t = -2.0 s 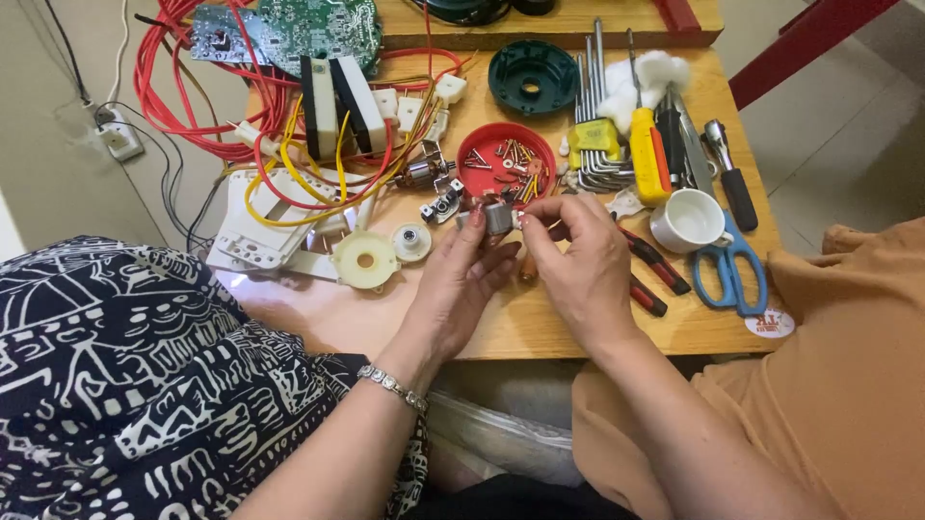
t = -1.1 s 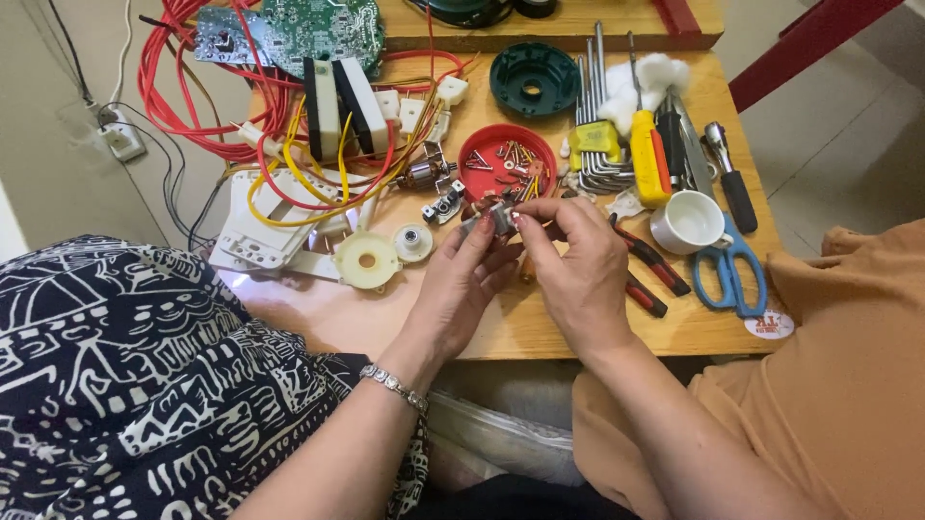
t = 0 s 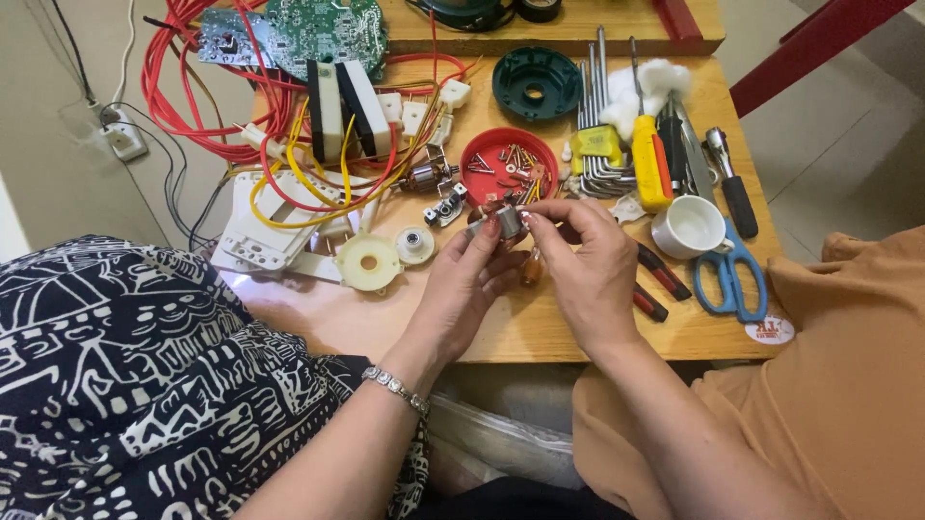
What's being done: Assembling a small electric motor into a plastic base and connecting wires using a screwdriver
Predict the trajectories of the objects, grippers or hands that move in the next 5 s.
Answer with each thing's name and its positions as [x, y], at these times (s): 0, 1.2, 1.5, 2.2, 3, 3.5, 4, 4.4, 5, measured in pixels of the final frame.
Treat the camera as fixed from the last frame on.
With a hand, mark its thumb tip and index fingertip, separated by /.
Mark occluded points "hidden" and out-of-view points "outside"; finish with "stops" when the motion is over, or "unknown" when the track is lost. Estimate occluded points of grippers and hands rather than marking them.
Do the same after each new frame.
left hand: [496, 218]/[503, 225] [497, 224]/[493, 218] [516, 228]/[510, 218] [512, 230]/[509, 209] [512, 228]/[508, 212] [509, 230]/[505, 211] [507, 227]/[504, 208] [510, 227]/[506, 207] [511, 232]/[499, 213]

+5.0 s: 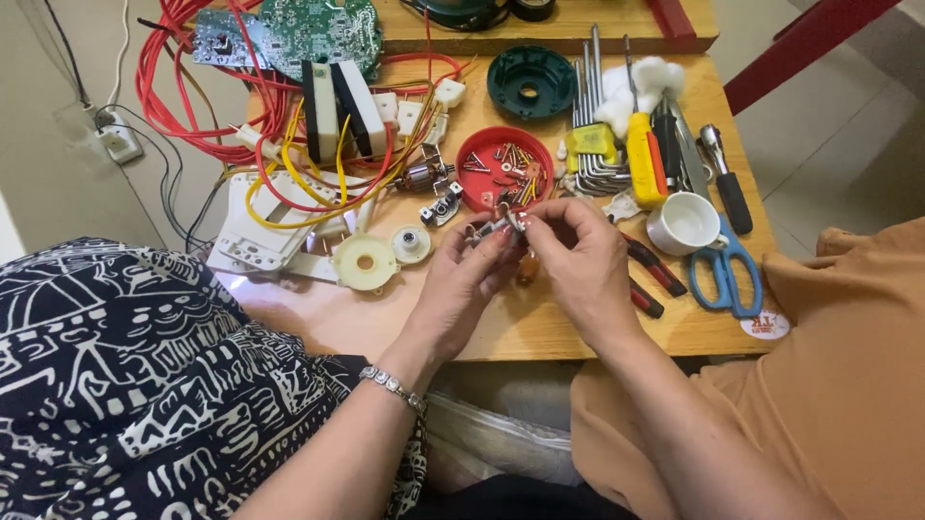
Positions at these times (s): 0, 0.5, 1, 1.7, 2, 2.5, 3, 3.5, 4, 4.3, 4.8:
small white cotton wad: [519, 218] [525, 216] [525, 214] [514, 220] [515, 222] [521, 219] [526, 217] [528, 218] [515, 223] [542, 207] [523, 219]
left hand: [506, 230]/[494, 211] [510, 227]/[500, 218] [501, 224]/[505, 215] [506, 222]/[508, 215] [505, 223]/[506, 216] [502, 223]/[498, 216] [498, 221]/[501, 220] [490, 217]/[497, 220] [504, 220]/[502, 217] [502, 220]/[507, 219] [494, 216]/[495, 216]
right hand: [527, 223]/[526, 216] [532, 219]/[533, 215] [533, 217]/[536, 207] [524, 222]/[526, 212] [523, 224]/[525, 215] [527, 219]/[529, 210] [531, 220]/[531, 214] [533, 222]/[534, 215] [522, 226]/[522, 220] [544, 208]/[542, 203] [528, 223]/[529, 216]

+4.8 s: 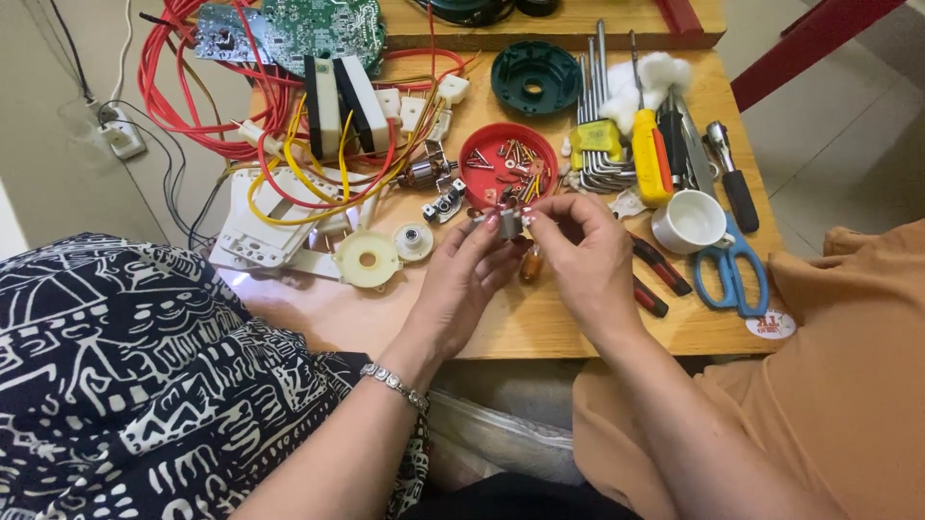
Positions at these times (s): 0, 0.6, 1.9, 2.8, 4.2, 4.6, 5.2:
left hand: [497, 213]/[498, 212] [491, 211]/[499, 215] [490, 213]/[501, 216] [474, 206]/[504, 213] [486, 211]/[499, 209] [489, 210]/[501, 205] [448, 197]/[501, 213]

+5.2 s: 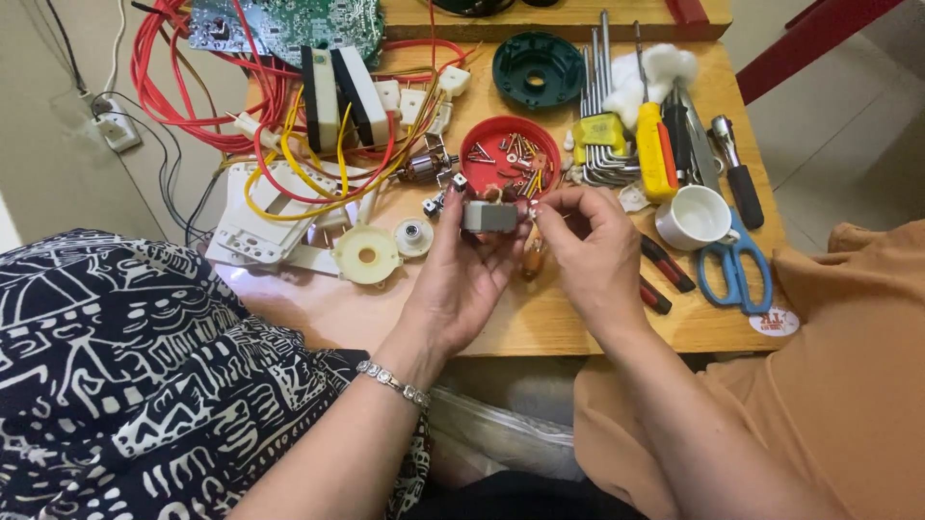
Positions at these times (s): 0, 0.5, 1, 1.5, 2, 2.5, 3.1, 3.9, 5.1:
gray metal motor stator with copper coils: [490, 215] [493, 209] [501, 214] [507, 215] [503, 210] [509, 211] [509, 213] [511, 214] [506, 206]
small white cotton wad: [532, 207] [542, 199] [527, 207] [536, 206] [536, 207] [538, 208] [554, 199] [543, 204] [539, 202]
left hand: [449, 192]/[502, 208] [448, 191]/[489, 199] [494, 206]/[503, 204] [502, 208]/[504, 193] [533, 231]/[503, 181] [533, 240]/[507, 180] [533, 241]/[504, 177] [535, 245]/[508, 179] [513, 213]/[505, 182]
right hand: [540, 211]/[543, 204] [544, 199]/[546, 194] [532, 210]/[537, 204] [540, 207]/[541, 202] [543, 209]/[544, 201] [546, 207]/[548, 202] [558, 199]/[559, 194] [548, 206]/[552, 202] [543, 201]/[539, 181]

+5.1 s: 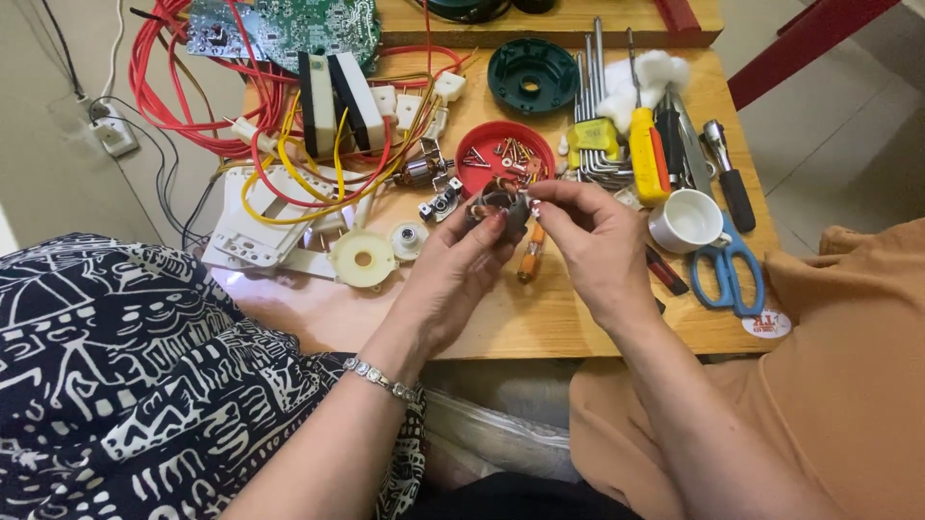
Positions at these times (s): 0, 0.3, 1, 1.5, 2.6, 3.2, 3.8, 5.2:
small white cotton wad: [533, 205] [539, 204] [543, 199] [532, 202] [533, 202] [530, 204] [506, 217] [536, 199]
left hand: [508, 216]/[500, 185] [500, 214]/[494, 191] [499, 213]/[505, 206] [503, 218]/[502, 200] [491, 202]/[524, 222] [492, 205]/[509, 221] [493, 197]/[503, 220] [492, 201]/[521, 227]
right hand: [538, 204]/[534, 184] [542, 200]/[538, 183] [546, 193]/[547, 189] [537, 199]/[540, 192] [541, 202]/[542, 197] [538, 202]/[539, 197] [515, 219]/[517, 209] [543, 199]/[545, 193]

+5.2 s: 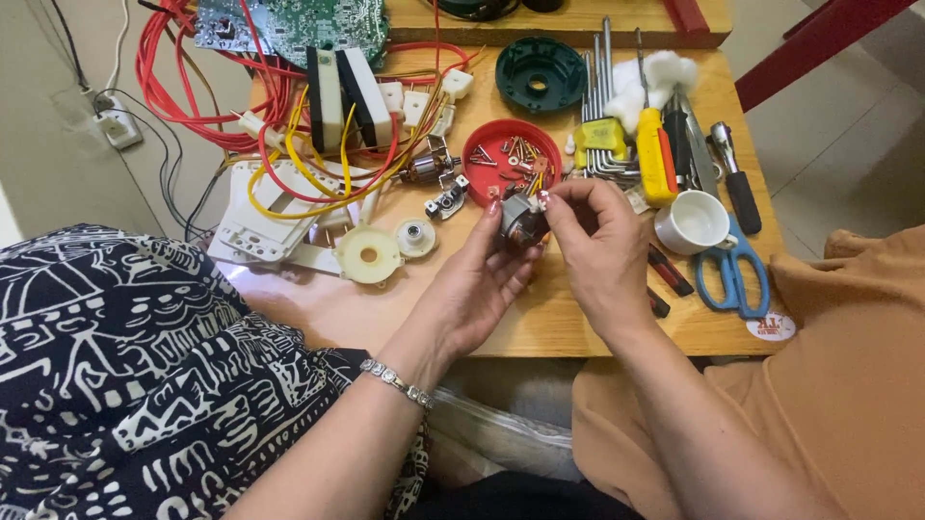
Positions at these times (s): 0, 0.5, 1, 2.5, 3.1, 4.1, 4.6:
gray metal motor stator with copper coils: [522, 218] [516, 222] [514, 219] [509, 215] [526, 228] [522, 235] [525, 239]
left hand: [497, 201]/[526, 226] [498, 200]/[518, 221] [504, 201]/[514, 215] [531, 231]/[497, 188] [547, 250]/[520, 193] [540, 273]/[524, 200] [543, 275]/[533, 202]

